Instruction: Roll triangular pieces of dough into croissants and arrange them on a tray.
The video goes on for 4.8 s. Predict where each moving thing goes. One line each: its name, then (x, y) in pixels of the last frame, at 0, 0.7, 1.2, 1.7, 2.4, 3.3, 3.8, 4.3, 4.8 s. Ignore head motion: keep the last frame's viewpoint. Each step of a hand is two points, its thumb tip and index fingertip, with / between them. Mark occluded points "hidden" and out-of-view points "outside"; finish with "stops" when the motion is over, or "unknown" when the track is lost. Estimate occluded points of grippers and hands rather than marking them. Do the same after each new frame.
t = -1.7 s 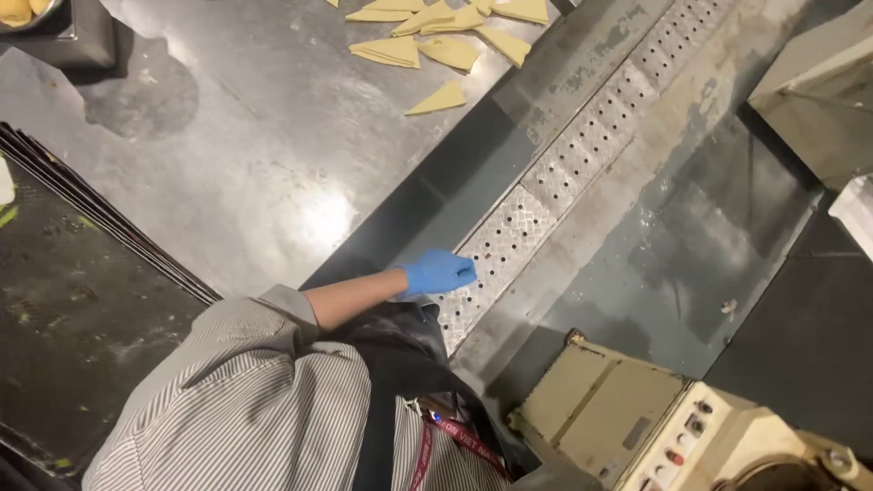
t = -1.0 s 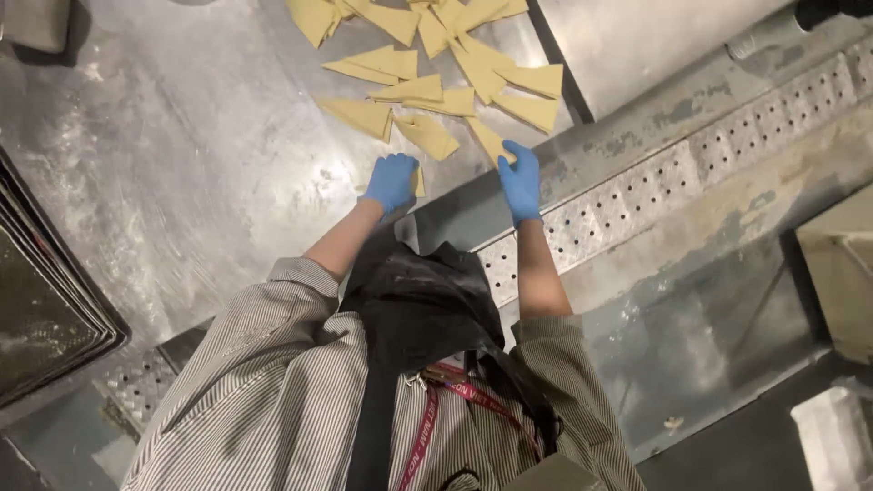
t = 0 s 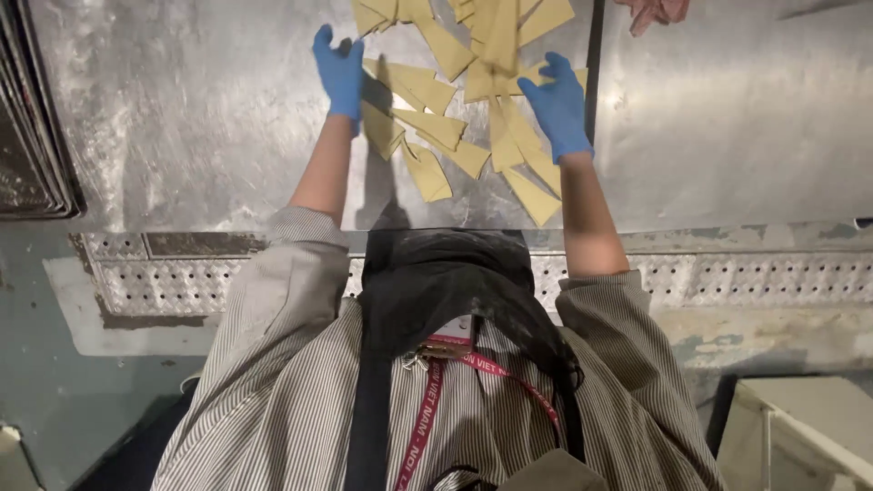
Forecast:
dough triangle: (381, 130) (404, 109) hidden hidden hidden hidden hidden hidden hidden
dough triangle: (535, 199) (541, 168) hidden hidden hidden hidden hidden hidden hidden
dough triangle: (427, 173) (427, 173) (427, 173) (391, 201) (370, 191) hidden hidden hidden hidden
dough triangle: (546, 170) (546, 170) (546, 170) (492, 208) hidden hidden hidden hidden hidden
dough triangle: (434, 128) (434, 128) (434, 128) (434, 128) (434, 128) (401, 135) (384, 94) hidden hidden
dough triangle: (468, 157) (468, 157) (468, 157) (468, 157) (468, 157) (468, 157) (415, 178) hidden hidden
dough triangle: (505, 139) (505, 139) (505, 139) (505, 139) (460, 136) hidden hidden hidden hidden
left hand: (356, 44)/(334, 32) (371, 126)/(369, 97) (343, 46)/(328, 35) (416, 184)/(394, 173) (410, 186)/(388, 177) (388, 124)/(383, 134) (398, 95)/(369, 82) (321, 16)/outside (384, 120)/(375, 108)
right hand: (515, 97)/(536, 76) (523, 193)/(532, 180) (502, 102)/(525, 72) (502, 215)/(511, 199) (455, 145)/(484, 120) (448, 50)/(470, 43) (421, 172)/(437, 161) (507, 64)/(517, 37) (495, 124)/(500, 101)

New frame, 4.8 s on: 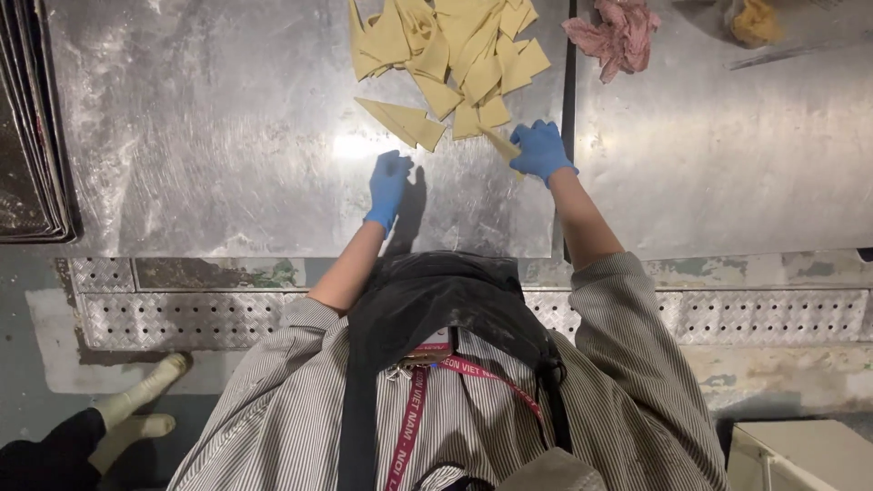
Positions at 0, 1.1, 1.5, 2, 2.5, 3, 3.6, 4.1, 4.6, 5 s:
dough triangle rolled into a croissant: (502, 145) (413, 196) (400, 210) (399, 199) (409, 176) stops
left hand: (407, 162)/(398, 152) (391, 158)/(410, 184) (400, 213)/(406, 200) (413, 228)/(416, 223) (427, 215)/(428, 213) (426, 217)/(422, 221) (410, 226)/(409, 217) (403, 217)/(399, 212) (402, 219)/(404, 217) (407, 208)/(404, 207)
right hand: (510, 168)/(515, 148) (420, 193)/(420, 183) (425, 199)/(413, 216) (392, 177)/(393, 181) (399, 125)/(397, 126) (397, 116)/(395, 110) (420, 223)/(419, 209) (418, 219)/(420, 210) (419, 220)/(419, 212) (415, 207)/(421, 203)

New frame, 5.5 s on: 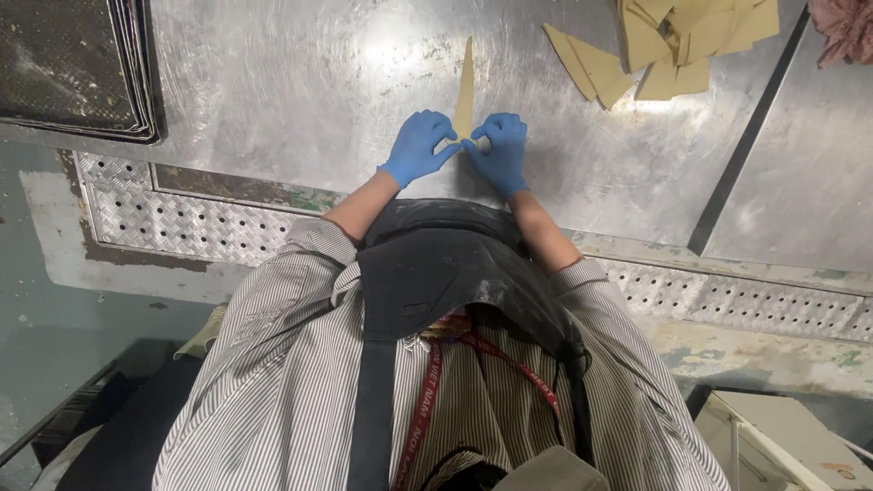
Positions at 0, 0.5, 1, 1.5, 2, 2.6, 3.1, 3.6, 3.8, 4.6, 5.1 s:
dough triangle rolled into a croissant: (465, 101) (458, 107) (462, 81) (467, 95) (481, 123) (498, 136) (517, 115) (523, 108) (536, 110) outside outside
left hand: (456, 141)/(447, 137) (455, 171)/(463, 152) (473, 123)/(483, 73) (468, 125)/(466, 111) (463, 115)/(470, 100) (489, 133)/(500, 108) (499, 129)/(505, 97) (505, 126)/(510, 89) (504, 120)/(515, 90) (465, 98)/(487, 116) (461, 62)/(481, 68)
right hand: (465, 138)/(476, 136) (475, 141)/(481, 131) (487, 140)/(486, 129) (502, 111)/(500, 94) (511, 139)/(511, 145) (537, 141)/(536, 140) (528, 132)/(530, 126) (538, 124)/(536, 117) (548, 123)/(545, 113) outside (681, 1)/outside

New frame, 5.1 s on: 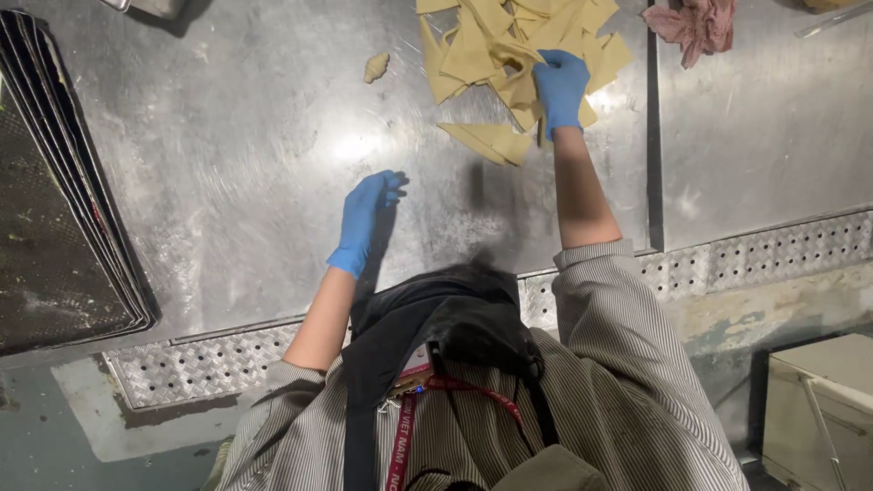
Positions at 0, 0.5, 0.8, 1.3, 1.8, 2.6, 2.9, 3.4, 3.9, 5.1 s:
dough triangle: (521, 55) (460, 172) (451, 175) (394, 178) (378, 206) (410, 211) (426, 250) (410, 212) (425, 200) (426, 190)
left hand: (379, 181)/(399, 177) (462, 186)/(445, 143) (447, 203)/(445, 171) (381, 188)/(392, 183) (368, 222)/(371, 213) (421, 247)/(425, 249) (429, 265)/(430, 265) (420, 228)/(421, 219) (439, 236)/(434, 221) (419, 210)/(418, 205)
right hand: (536, 68)/(541, 54) (478, 181)/(469, 163) (455, 200)/(449, 168) (493, 171)/(489, 156) (491, 148)/(486, 158) (388, 183)/(384, 187) (389, 122)/(387, 132) (407, 132)/(400, 144) (417, 176)/(403, 164) (427, 184)/(410, 175)

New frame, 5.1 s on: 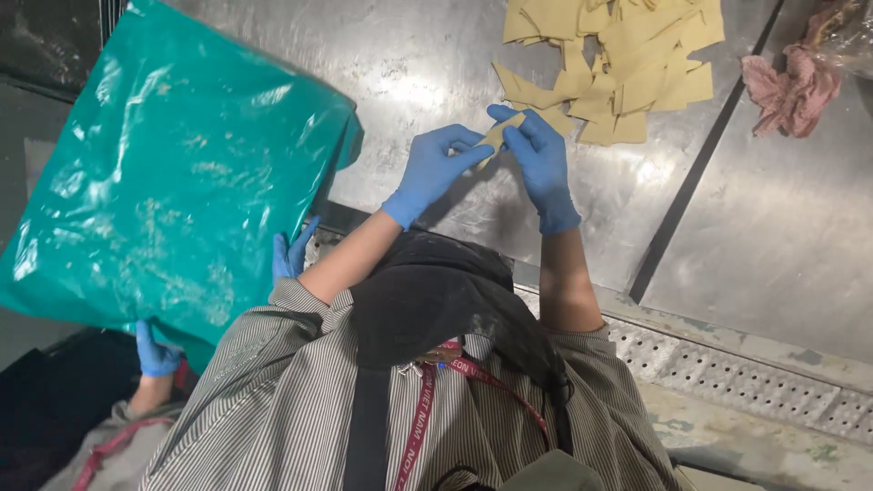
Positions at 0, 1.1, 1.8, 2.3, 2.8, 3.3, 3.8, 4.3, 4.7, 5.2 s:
dough triangle rolled into a croissant: outside outside outside outside outside outside outside (390, 34) outside outside
dough triangle: (496, 136) (435, 132) (440, 145) (438, 152) (442, 145) (435, 143) stops
tray lined with teal plastic: (177, 177) (177, 177) (177, 177) (177, 177) (177, 177) (177, 177) (264, 78) (261, 103) stops
left hand: (487, 151)/(485, 147) (434, 166)/(423, 182) (441, 129)/(444, 100) (443, 127)/(442, 92) (444, 128)/(443, 90) (365, 169)/(348, 143) (331, 213)/(305, 183) (389, 18)/outside outside outside
right hand: (510, 128)/(495, 112) (436, 98)/(437, 59) (455, 126)/(451, 103) (449, 85)/(453, 76) (449, 73)/(452, 62) (462, 94)/(469, 69) outside (400, 77)/(411, 30) (470, 154)/(475, 137) (466, 158)/(470, 142)

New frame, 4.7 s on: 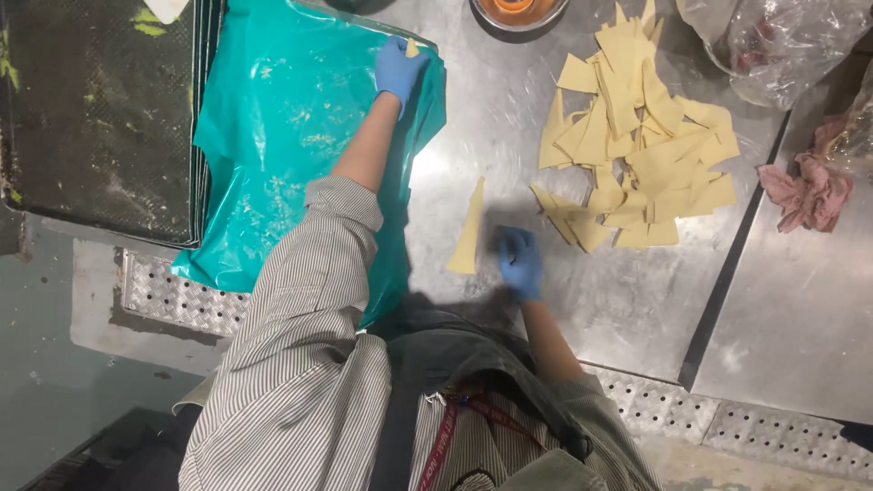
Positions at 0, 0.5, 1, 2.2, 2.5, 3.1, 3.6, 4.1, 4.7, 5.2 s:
dough triangle rolled into a croissant: (411, 49) (409, 65) (470, 52) hidden hidden hidden hidden hidden hidden hidden
dough triangle: (469, 235) (469, 235) (469, 235) (482, 211) (481, 211) (482, 214) (485, 210) (487, 207) (483, 217) (485, 209)
left hand: (428, 56)/(411, 47) (405, 60)/(392, 56) (484, 260)/(486, 236) (477, 249)/(473, 242) (468, 249)/(463, 246) (464, 252)/(464, 246) (470, 251)/(472, 246) (477, 238)/(474, 234) (474, 253)/(471, 248) (474, 246)/(478, 241)
right hand: (502, 240)/(507, 225) (498, 242)/(502, 228) (541, 246)/(554, 231) (478, 253)/(480, 248) (481, 249)/(485, 246) (481, 255)/(490, 251) (478, 253)/(488, 248) (483, 238)/(490, 238) (480, 256)/(484, 248) (488, 233)/(493, 227)

